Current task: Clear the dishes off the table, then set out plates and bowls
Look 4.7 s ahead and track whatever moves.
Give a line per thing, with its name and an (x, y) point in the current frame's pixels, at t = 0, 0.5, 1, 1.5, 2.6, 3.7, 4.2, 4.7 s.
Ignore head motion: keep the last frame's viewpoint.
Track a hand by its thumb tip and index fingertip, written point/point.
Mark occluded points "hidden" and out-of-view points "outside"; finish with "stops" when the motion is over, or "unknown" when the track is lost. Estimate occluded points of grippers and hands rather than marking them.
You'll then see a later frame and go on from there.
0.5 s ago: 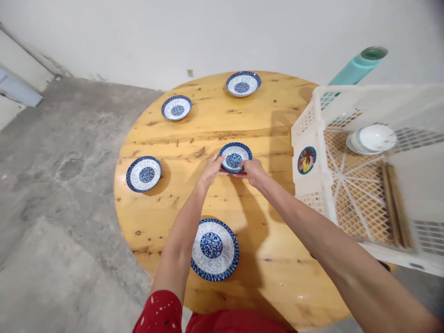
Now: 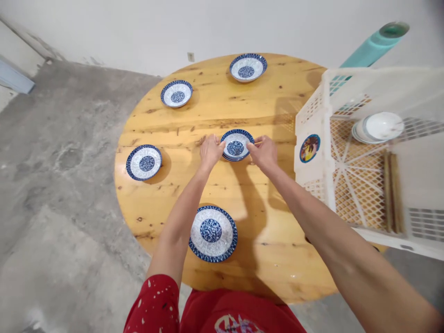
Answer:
blue-and-white patterned bowl: (237, 144) (244, 136) (213, 230) (211, 230) stops
left hand: (223, 142)/(220, 142) (219, 136)/(223, 137) (198, 226)/(199, 227) (196, 227)/(199, 225) (159, 288)/(163, 289) (109, 297)/(117, 294) (85, 261)/(91, 260) (101, 233)/(107, 232)

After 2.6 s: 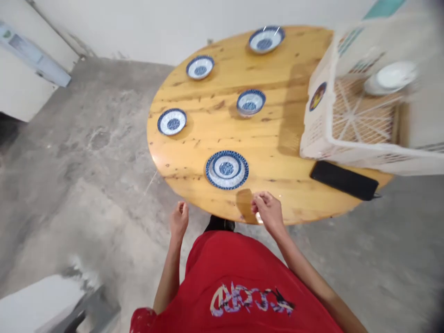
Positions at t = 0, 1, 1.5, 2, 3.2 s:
blue-and-white patterned bowl: (227, 167) (227, 167) (227, 167) (224, 167) (207, 141)
left hand: (185, 206)/(187, 210) (147, 215)/(151, 217) (128, 193)/(131, 195) (140, 171)/(143, 173) (179, 107)/(181, 113)
right hand: (253, 196)/(255, 200) (235, 186)/(239, 186) (243, 182)/(243, 186) (238, 176)/(236, 180) unknown

